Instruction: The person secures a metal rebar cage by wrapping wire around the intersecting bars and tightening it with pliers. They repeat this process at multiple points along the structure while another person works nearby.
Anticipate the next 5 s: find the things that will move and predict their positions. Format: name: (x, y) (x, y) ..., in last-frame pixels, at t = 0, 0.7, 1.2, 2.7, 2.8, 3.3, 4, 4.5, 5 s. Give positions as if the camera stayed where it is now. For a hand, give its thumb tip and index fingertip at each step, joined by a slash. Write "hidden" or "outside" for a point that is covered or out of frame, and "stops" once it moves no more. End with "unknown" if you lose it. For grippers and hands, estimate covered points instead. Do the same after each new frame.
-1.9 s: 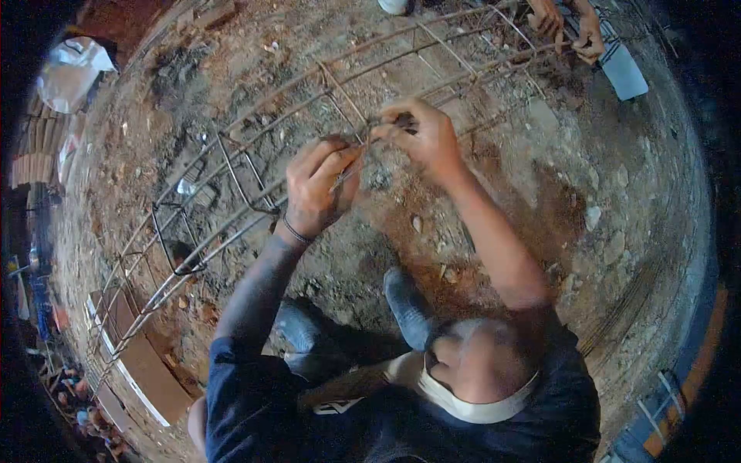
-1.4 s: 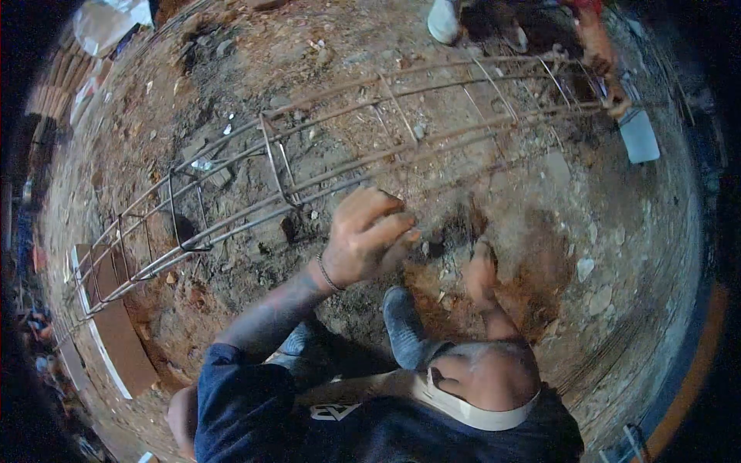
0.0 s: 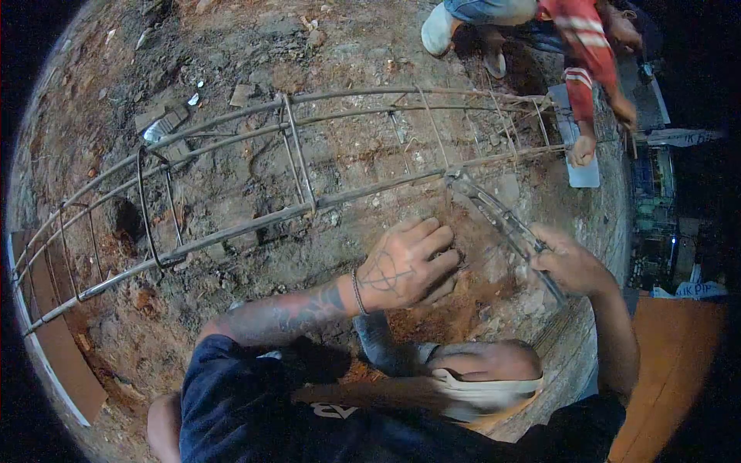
long metal pliers: (504, 226) (520, 235) (522, 215) (494, 247) (485, 233) (495, 230) (478, 234) (466, 236) (474, 258)
left hand: (448, 281)/(452, 258) (512, 246)/(515, 215) (511, 223)/(502, 201) (503, 250)/(504, 241) (504, 248)/(507, 236) (500, 249)/(503, 239) (485, 244)/(494, 233) (477, 241)/(481, 232) (477, 252)/(481, 242)
right hand: (533, 264)/(528, 259) (545, 274)/(545, 278) (545, 236)/(557, 230) (500, 283)/(504, 287) (500, 278)/(507, 279) (517, 272)/(529, 261) (494, 280)/(495, 268) (483, 265)/(488, 252) (487, 270)/(469, 267)

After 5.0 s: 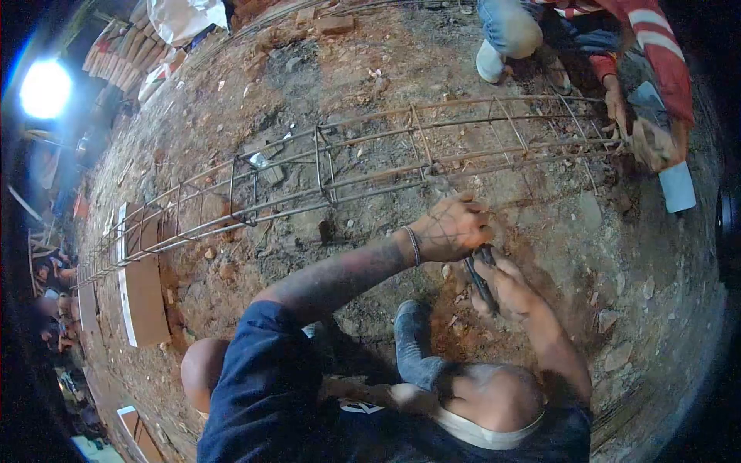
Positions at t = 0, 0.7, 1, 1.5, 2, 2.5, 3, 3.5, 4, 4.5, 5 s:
long metal pliers: (475, 255) (476, 235) (464, 250) (477, 253) (436, 235) (438, 244) (462, 242) (459, 235) (474, 204) (469, 210) (463, 260)
left hand: (476, 247)/(479, 235) (476, 247)/(477, 238) (468, 262)/(479, 245) (477, 256)/(490, 219) (410, 222)/(402, 191) (419, 213)/(419, 215) (410, 213)/(410, 213) (420, 223)/(419, 219) (454, 189)/(471, 207) (440, 163)/(474, 182) (453, 202)/(472, 219)
right hand: (478, 264)/(468, 264) (491, 271)/(498, 266) (466, 287)/(473, 276) (478, 282)/(483, 267) (455, 302)/(445, 297) (448, 337)/(434, 316) (466, 301)/(465, 281) (459, 296)/(473, 281) (531, 244)/(531, 229) (494, 259)/(513, 254) (475, 305)/(498, 293)

